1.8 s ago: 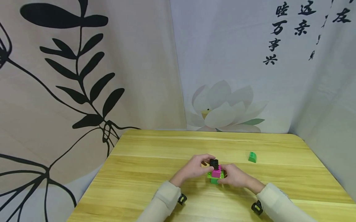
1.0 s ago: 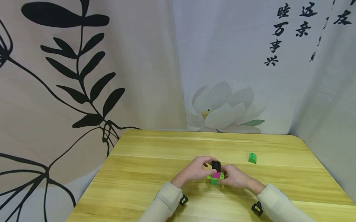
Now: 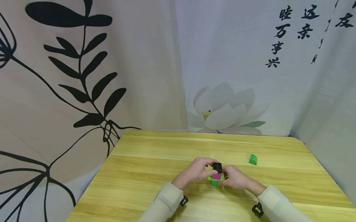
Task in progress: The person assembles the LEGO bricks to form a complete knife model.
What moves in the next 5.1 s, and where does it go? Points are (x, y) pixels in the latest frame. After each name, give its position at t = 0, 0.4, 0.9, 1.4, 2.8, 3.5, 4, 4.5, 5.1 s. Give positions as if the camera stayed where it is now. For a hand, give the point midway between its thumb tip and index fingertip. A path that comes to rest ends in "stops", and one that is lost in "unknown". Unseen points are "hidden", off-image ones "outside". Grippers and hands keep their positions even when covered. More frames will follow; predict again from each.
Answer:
right hand: (212, 177) (212, 177) (212, 177) (212, 177) (217, 178) (236, 164) (245, 157) stops

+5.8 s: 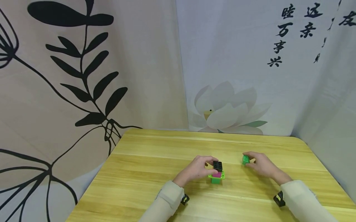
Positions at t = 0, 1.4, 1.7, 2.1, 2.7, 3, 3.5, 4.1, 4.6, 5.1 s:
green sloped LEGO brick: (245, 160) (231, 158) (227, 158) (224, 159) (218, 161) stops
right hand: (241, 159) (226, 157) (223, 157) (219, 158) (214, 161) (213, 162) stops

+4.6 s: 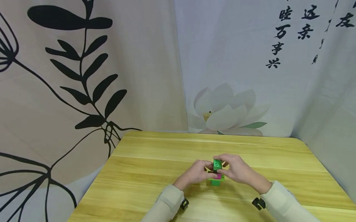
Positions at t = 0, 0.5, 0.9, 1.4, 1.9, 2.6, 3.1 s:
green sloped LEGO brick: (217, 164) (217, 164) (217, 164) (217, 164) (217, 165) (217, 164) (217, 157)

